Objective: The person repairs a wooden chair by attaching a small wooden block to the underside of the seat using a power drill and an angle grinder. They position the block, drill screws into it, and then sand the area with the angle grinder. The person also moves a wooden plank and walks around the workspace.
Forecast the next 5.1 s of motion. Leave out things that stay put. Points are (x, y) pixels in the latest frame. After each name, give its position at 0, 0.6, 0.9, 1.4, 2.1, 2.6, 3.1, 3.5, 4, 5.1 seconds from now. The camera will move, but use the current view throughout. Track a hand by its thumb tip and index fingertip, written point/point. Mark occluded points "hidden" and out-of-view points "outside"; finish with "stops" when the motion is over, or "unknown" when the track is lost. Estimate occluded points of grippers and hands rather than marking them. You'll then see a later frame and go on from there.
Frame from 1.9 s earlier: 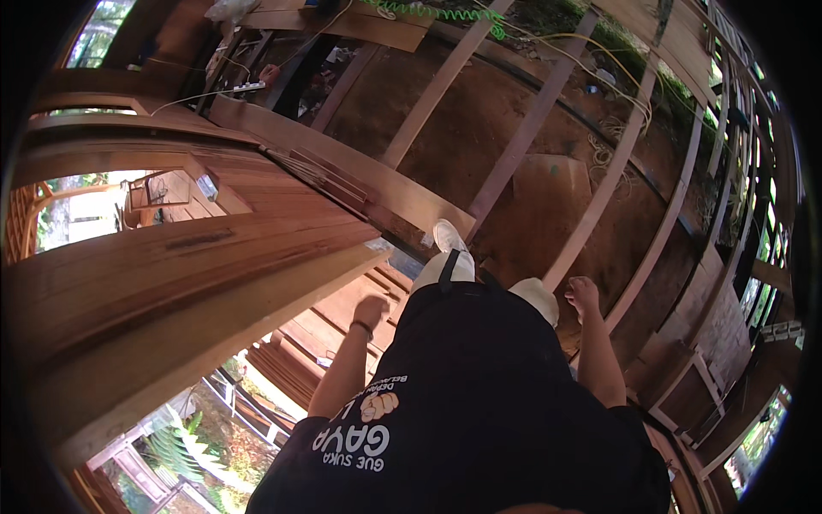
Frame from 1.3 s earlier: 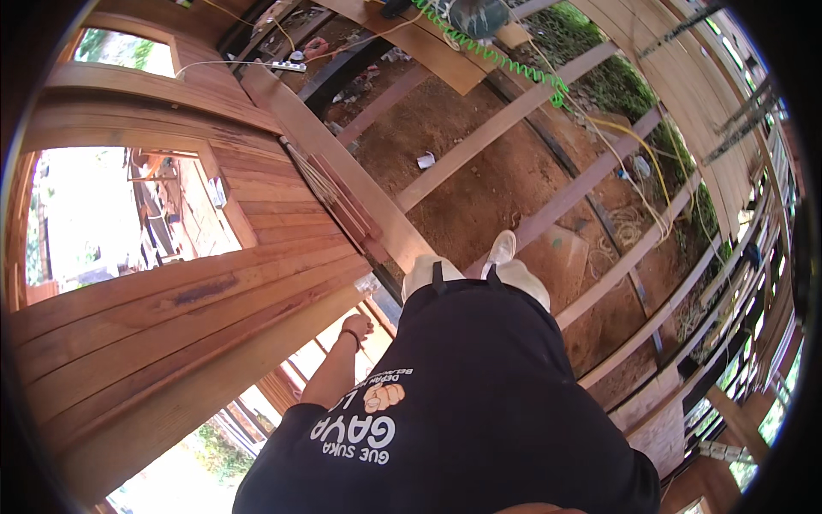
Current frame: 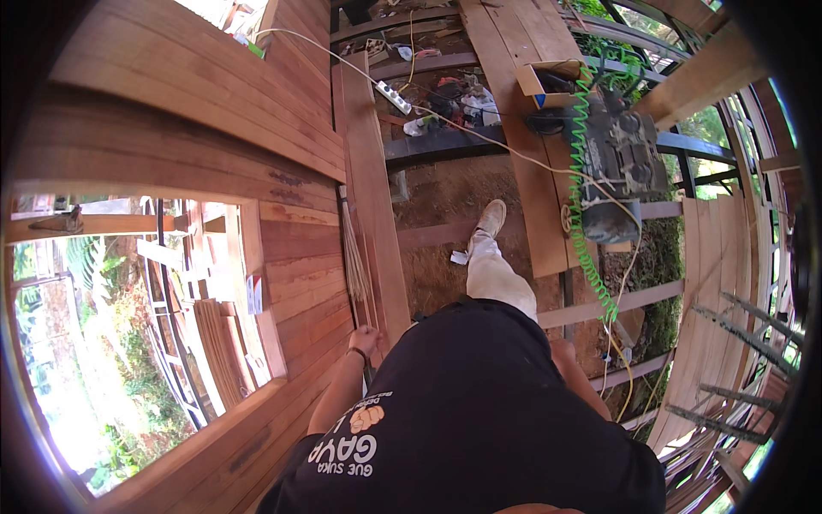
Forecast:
dark blue angle grinder: hidden (557, 83) (557, 83) (557, 83) (557, 83) (561, 89) (576, 87) (580, 86) (571, 95) hidden
left hand: (375, 330)/(377, 333) (386, 203)/(390, 205) (357, 148)/(357, 151) (383, 53)/(384, 55) (431, 93)/(425, 89) (442, 70)/(441, 67) (445, 66)/(443, 65) (446, 65)/(444, 65) (447, 65)/(445, 65) (407, 63)/(403, 68)
right hand: (547, 348)/(551, 348) (574, 151)/(571, 153) (551, 205)/(548, 207) (510, 133)/(510, 141) (543, 81)/(547, 86) (551, 83)/(550, 88) (572, 87)/(570, 90) (572, 86)/(580, 90) (571, 91)/(573, 95) (488, 36)/(495, 30)

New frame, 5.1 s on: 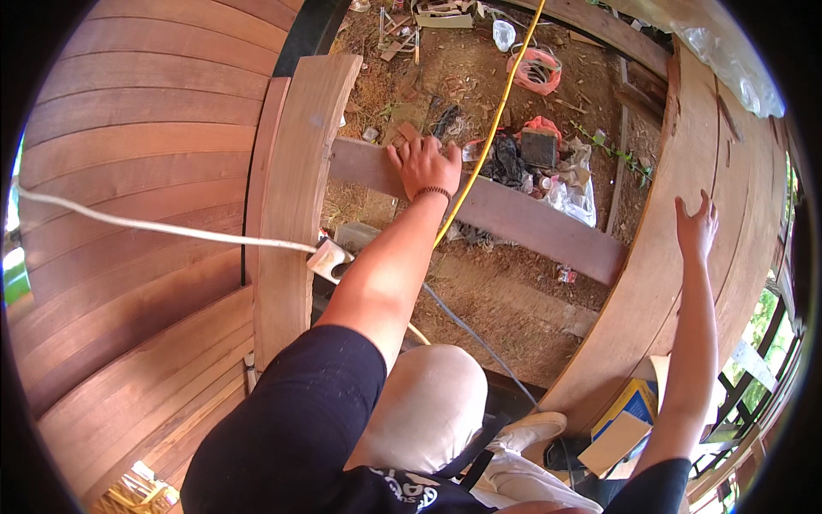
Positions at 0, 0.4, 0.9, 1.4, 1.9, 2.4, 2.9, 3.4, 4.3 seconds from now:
left hand: (450, 144)/(434, 145) (443, 158)/(436, 159) (442, 168)/(438, 168) (439, 172)/(435, 170) stops
right hand: (682, 201)/(704, 195) (663, 171)/(695, 188) (665, 181)/(695, 194) (667, 187)/(697, 197) (670, 187)/(699, 199) (678, 189)/(702, 199) stops

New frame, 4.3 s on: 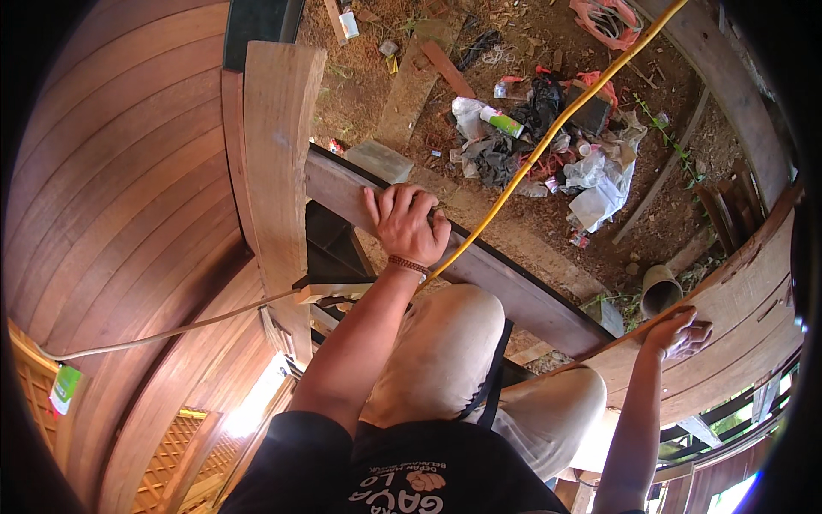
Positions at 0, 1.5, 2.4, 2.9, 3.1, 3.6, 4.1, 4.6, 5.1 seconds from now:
left hand: (438, 212)/(434, 204) (437, 210)/(432, 204) (438, 201)/(430, 198) (440, 202)/(431, 198) (440, 201)/(434, 198) (437, 202)/(432, 199) (428, 196)/(424, 191) (421, 183)/(413, 172) (446, 157)/(430, 141)
right hand: (692, 306)/(710, 326) (688, 301)/(708, 323) (683, 290)/(708, 316) (683, 289)/(708, 315) (684, 291)/(708, 317) (682, 293)/(707, 318) (680, 290)/(704, 315) (684, 286)/(707, 310) (612, 385)/(651, 364)

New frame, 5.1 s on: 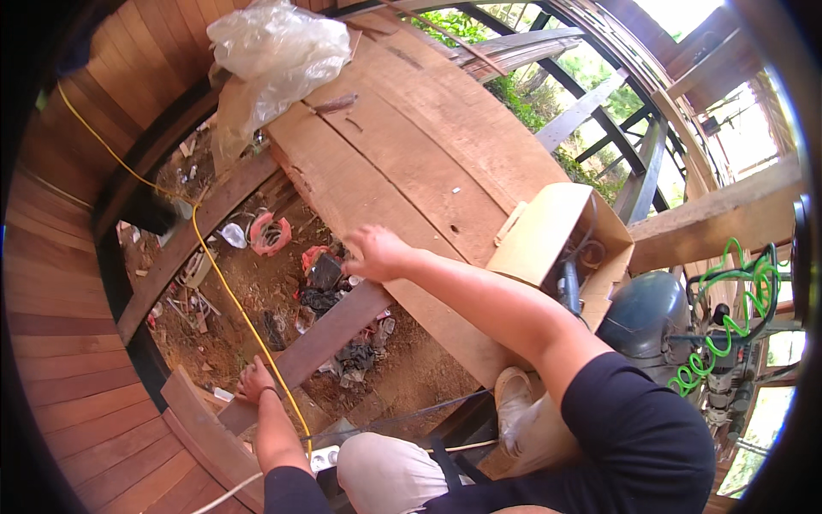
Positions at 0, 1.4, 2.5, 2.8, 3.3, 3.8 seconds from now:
left hand: (255, 355)/(255, 363) (382, 485)/(377, 475) outside outside outside outside
right hand: (354, 265)/(359, 233) outside outside unknown

